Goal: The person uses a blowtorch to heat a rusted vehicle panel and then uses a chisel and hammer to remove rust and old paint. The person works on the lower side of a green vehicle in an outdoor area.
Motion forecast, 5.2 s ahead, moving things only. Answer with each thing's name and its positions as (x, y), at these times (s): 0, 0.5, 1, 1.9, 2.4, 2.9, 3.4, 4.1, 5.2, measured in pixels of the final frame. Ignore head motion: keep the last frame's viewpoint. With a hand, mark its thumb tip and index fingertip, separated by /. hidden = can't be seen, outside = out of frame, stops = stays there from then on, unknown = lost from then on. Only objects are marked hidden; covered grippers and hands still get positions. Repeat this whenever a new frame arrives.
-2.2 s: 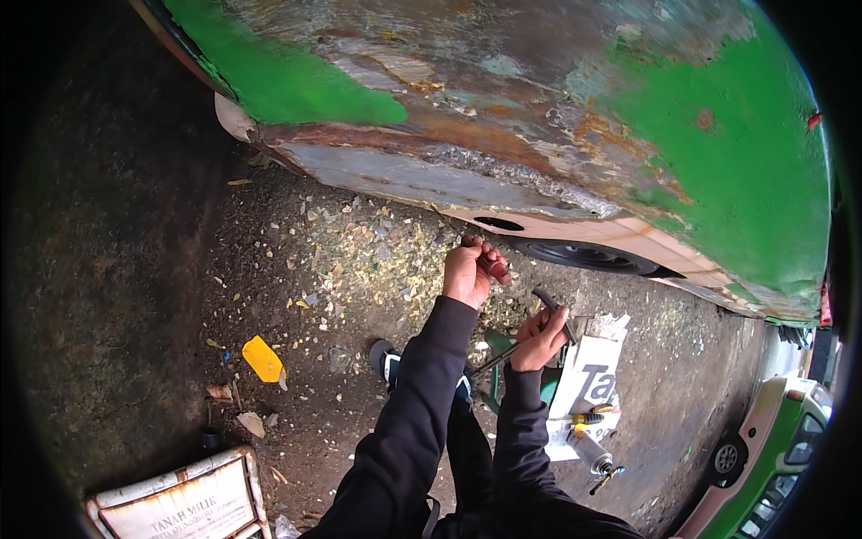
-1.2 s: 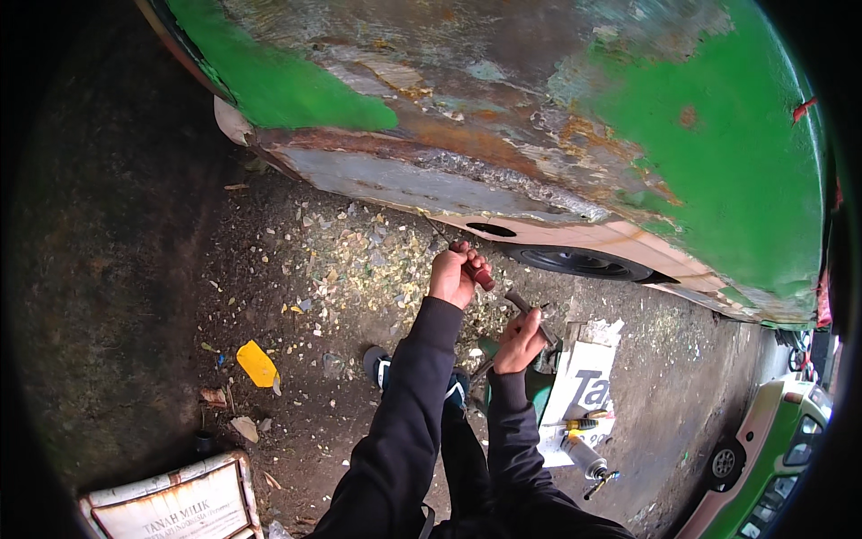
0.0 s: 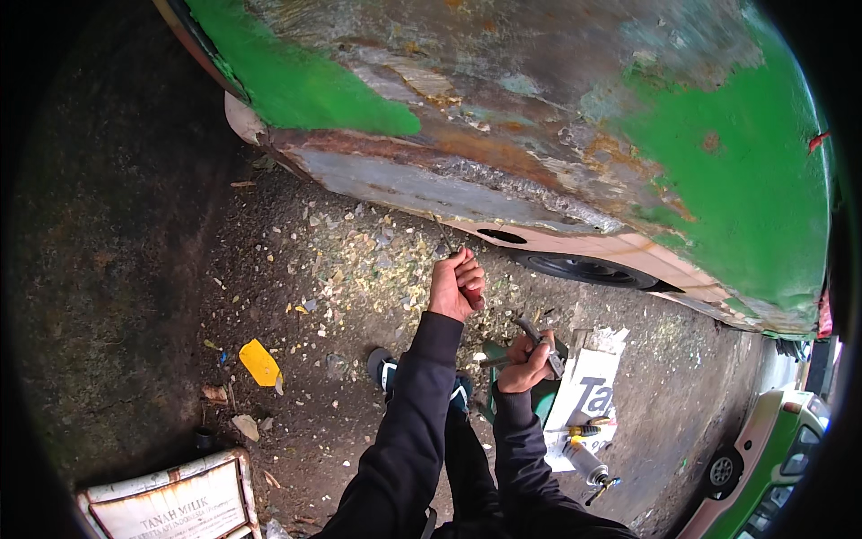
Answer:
red-handled screwdriver chisel: (463, 264) (473, 259) (429, 269) (443, 262) (446, 251) (446, 248) (428, 259) (384, 279) (447, 261)
metal hammer: (533, 349) (531, 337) (539, 334) (519, 342) (507, 332) (488, 312) (465, 309) (496, 328) (514, 327)
left hand: (462, 246)/(467, 253) (475, 235)/(475, 245) (435, 254)/(438, 259) (448, 240)/(453, 242) (446, 226)/(447, 228) (444, 221)/(448, 222) (430, 243)/(436, 243) (394, 269)/(401, 268) (452, 250)/(460, 249)
right hand: (543, 337)/(524, 340) (533, 322)/(518, 329) (545, 323)/(530, 330) (511, 335)/(507, 340) (487, 315)/(494, 321) (469, 300)/(477, 308) (455, 307)/(464, 314) (485, 320)/(489, 317) (507, 318)/(497, 328)

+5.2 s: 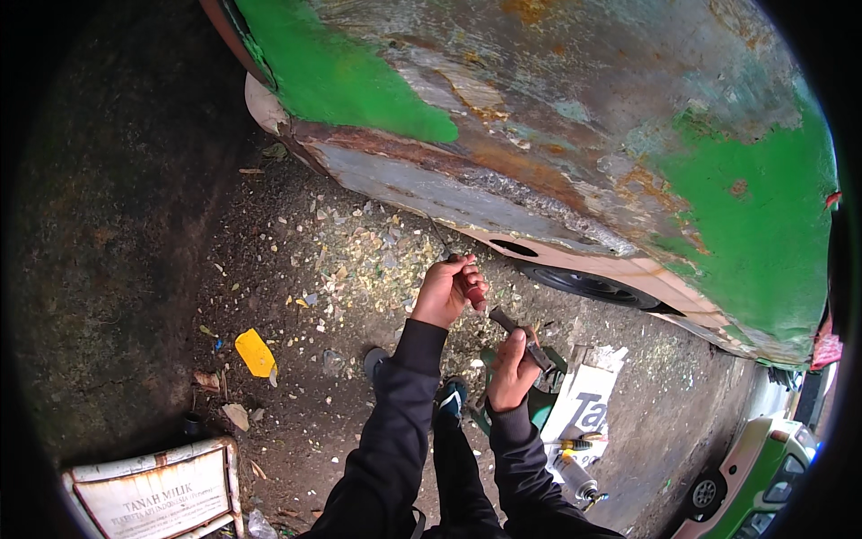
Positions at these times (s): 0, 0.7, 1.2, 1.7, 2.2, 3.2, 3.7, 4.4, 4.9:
red-handled screwdriver chisel: (459, 269) (471, 257) (477, 257) (468, 257) (456, 264) (430, 270) (431, 261) (418, 282) (424, 264)
metal hammer: (523, 341) (537, 337) (524, 321) (533, 338) (525, 342) (518, 347) (479, 313) (503, 330) (477, 343)
left hand: (465, 258)/(474, 258) (476, 248)/(477, 249) (478, 247)/(479, 250) (470, 247)/(470, 246) (462, 250)/(463, 250) (435, 253)/(439, 260) (438, 237)/(437, 247) (429, 264)/(427, 273) (429, 242)/(438, 246)
right hand: (517, 332)/(506, 341) (550, 317)/(528, 333) (525, 308)/(512, 317) (540, 321)/(518, 322) (529, 317)/(511, 329) (516, 332)/(502, 345) (465, 304)/(469, 312) (497, 318)/(489, 331) (457, 336)/(465, 341)

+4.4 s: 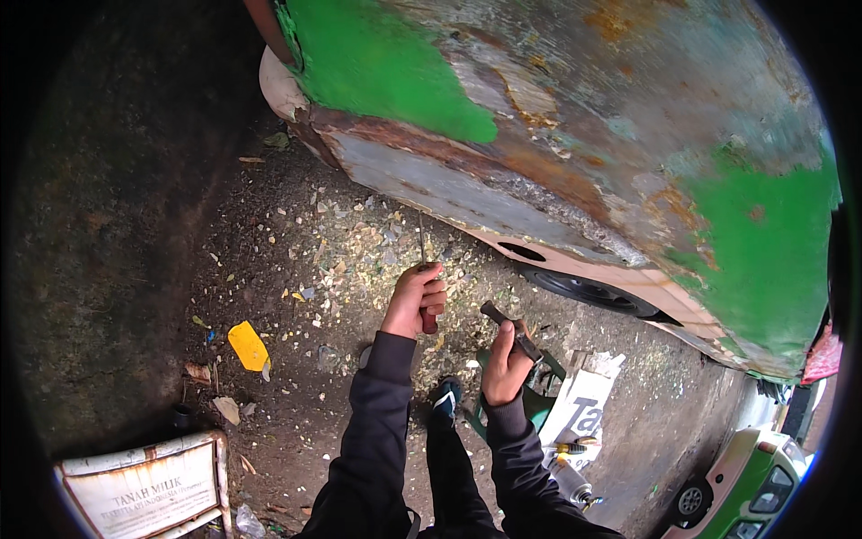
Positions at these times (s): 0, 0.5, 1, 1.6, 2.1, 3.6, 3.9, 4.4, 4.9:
red-handled screwdriver chisel: (426, 282) (434, 264) (433, 255) (416, 261) (394, 287) (386, 393) (389, 369) (419, 331) (427, 302)
metal hammer: (513, 334) (489, 347) (470, 331) (489, 334) (495, 337) (538, 442) (537, 429) (520, 424) (506, 385)
left hand: (438, 264)/(435, 272) (440, 242)/(449, 246) (438, 232)/(448, 236) (422, 247)/(436, 251) (400, 273)/(405, 278) (385, 387)/(399, 395) (385, 362)/(400, 376) (415, 324)/(434, 334) (420, 292)/(441, 289)
right hand: (507, 322)/(498, 335) (469, 340)/(476, 344) (453, 325)/(465, 331) (474, 325)/(480, 335) (480, 329)/(484, 338) (528, 443)/(510, 446) (517, 428)/(518, 425) (519, 423)/(486, 390) (513, 382)/(482, 377)

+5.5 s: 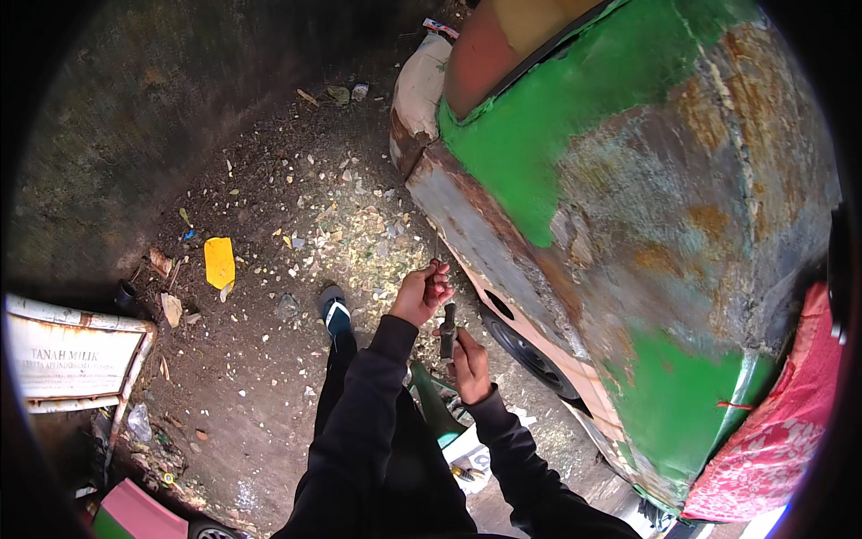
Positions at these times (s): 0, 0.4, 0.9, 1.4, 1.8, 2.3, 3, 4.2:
red-handled screwdriver chisel: (435, 272) (441, 278) (451, 276) (454, 275) (458, 273) (455, 275) (450, 272) (449, 269)
metal hammer: (448, 334) (444, 336) (455, 336) (473, 333) (479, 335) (472, 338) (477, 353) (459, 327)
left hand: (433, 265)/(445, 266) (442, 273)/(449, 275) (454, 264)/(457, 267) stops
right hand: (452, 345)/(445, 342) (450, 345)/(442, 336) (462, 346)/(450, 337) (479, 343)/(460, 335) (482, 344)/(462, 333) (471, 353)/(466, 336) (469, 363)/(467, 337) (457, 349)/(460, 324)

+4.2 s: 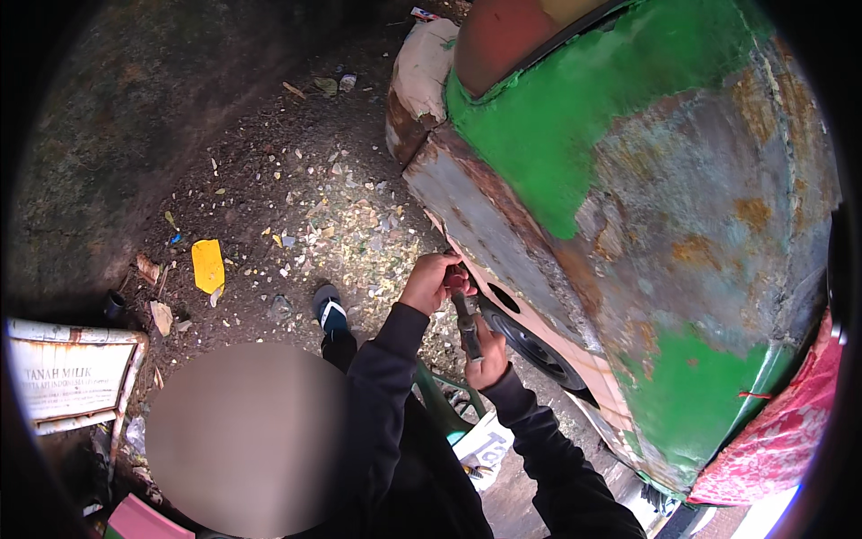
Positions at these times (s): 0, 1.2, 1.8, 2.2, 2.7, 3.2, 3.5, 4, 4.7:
red-handled screwdriver chisel: (453, 264) (447, 268) (446, 270) (449, 268) (455, 272) (472, 279) (477, 276) (476, 279) (465, 274)
metal hammer: (467, 326) (476, 354) (475, 352) (475, 347) (490, 342) (508, 354) stops
left hand: (460, 257)/(460, 259) (450, 265)/(452, 267) (449, 268)/(451, 277) (454, 266)/(452, 270) (460, 272)/(455, 273) (473, 261)/(476, 272) (481, 256)/(481, 268) (480, 260)/(478, 269) (464, 259)/(468, 271)
right hand: (466, 351)/(468, 324) (475, 368)/(470, 360) (474, 367)/(469, 356) (475, 362)/(471, 355) (496, 346)/(479, 351) (508, 350)/(504, 357) (505, 331)/(494, 345) (510, 322)/(496, 339) (515, 330)/(498, 347)

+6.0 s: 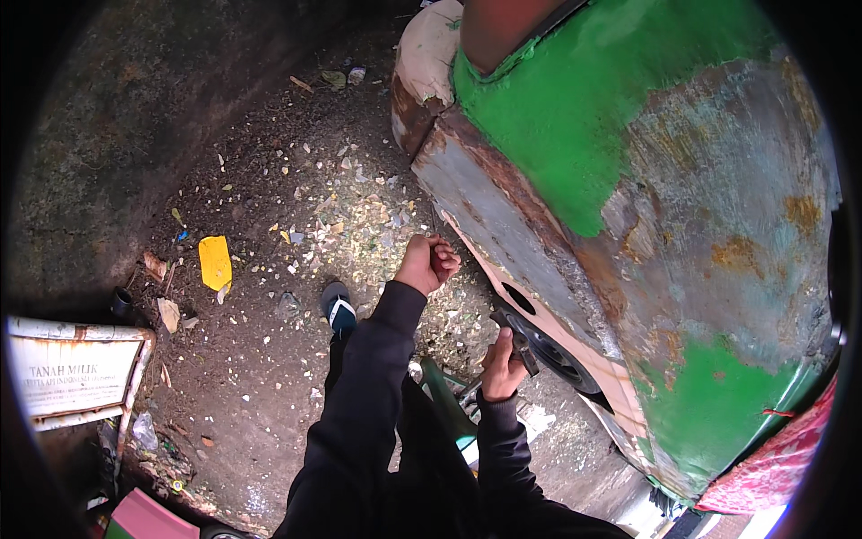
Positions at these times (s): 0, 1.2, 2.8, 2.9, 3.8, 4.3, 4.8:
red-handled screwdriver chisel: (435, 244) (431, 247) (433, 249) (428, 249) (425, 237) (437, 260) (461, 268)
metal hammer: (513, 344) (505, 358) (502, 385) (500, 387) (493, 384) (494, 379) (498, 379)
left hand: (440, 235)/(439, 241) (434, 242)/(432, 252) (438, 244)/(433, 254) (434, 239)/(430, 250) (428, 226)/(429, 234) (436, 246)/(437, 263) (464, 255)/(470, 270)
right hand: (502, 330)/(492, 342) (497, 344)/(488, 355) (507, 369)/(494, 379) (507, 368)/(494, 382) (498, 364)/(484, 384) (495, 359)/(483, 375) (500, 362)/(490, 373)

